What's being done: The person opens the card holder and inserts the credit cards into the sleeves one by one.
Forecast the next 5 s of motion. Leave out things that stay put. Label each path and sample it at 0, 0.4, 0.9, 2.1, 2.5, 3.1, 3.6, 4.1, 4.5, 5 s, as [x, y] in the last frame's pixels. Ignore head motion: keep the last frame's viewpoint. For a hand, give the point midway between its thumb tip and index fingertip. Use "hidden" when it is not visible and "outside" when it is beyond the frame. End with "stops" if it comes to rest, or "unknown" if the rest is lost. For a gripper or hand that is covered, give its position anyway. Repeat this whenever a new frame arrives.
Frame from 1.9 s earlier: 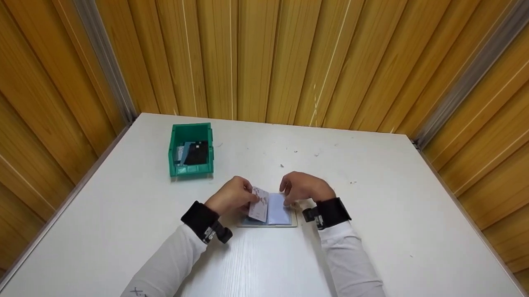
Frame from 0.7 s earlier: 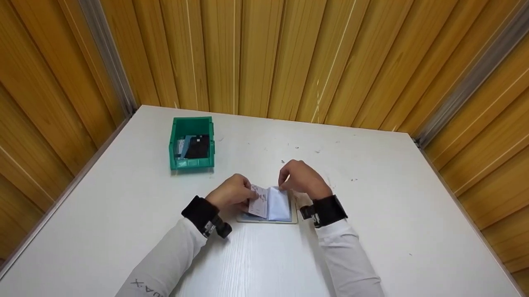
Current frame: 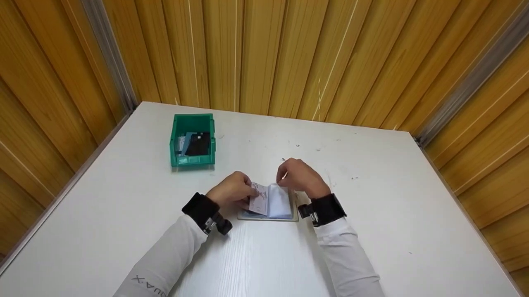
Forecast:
white patterned credit card: [259, 199] [260, 199] [261, 199] [261, 199] [265, 199] [268, 201] [272, 201] [275, 201] [281, 202] [280, 202]
left hand: [259, 196] [260, 197] [260, 195] [261, 195] [265, 195] [265, 200] [268, 205] [271, 205] stops
right hand: [284, 186] [287, 192] [287, 194] [289, 194] [288, 193] [291, 194] stops

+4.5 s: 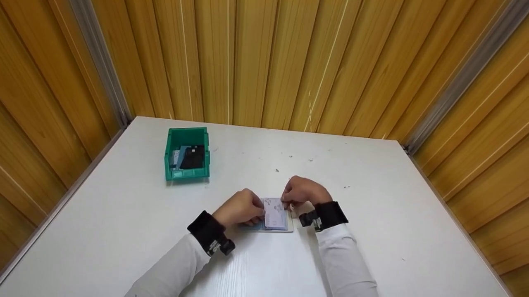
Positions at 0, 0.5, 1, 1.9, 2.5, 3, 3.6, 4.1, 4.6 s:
left hand: [268, 217] [268, 216] [245, 201] [241, 210] [258, 200] [274, 209] [268, 218] stops
right hand: [288, 206] [287, 205] [293, 201] [294, 214] [287, 217] [285, 214] [281, 211] [272, 212] [274, 212]

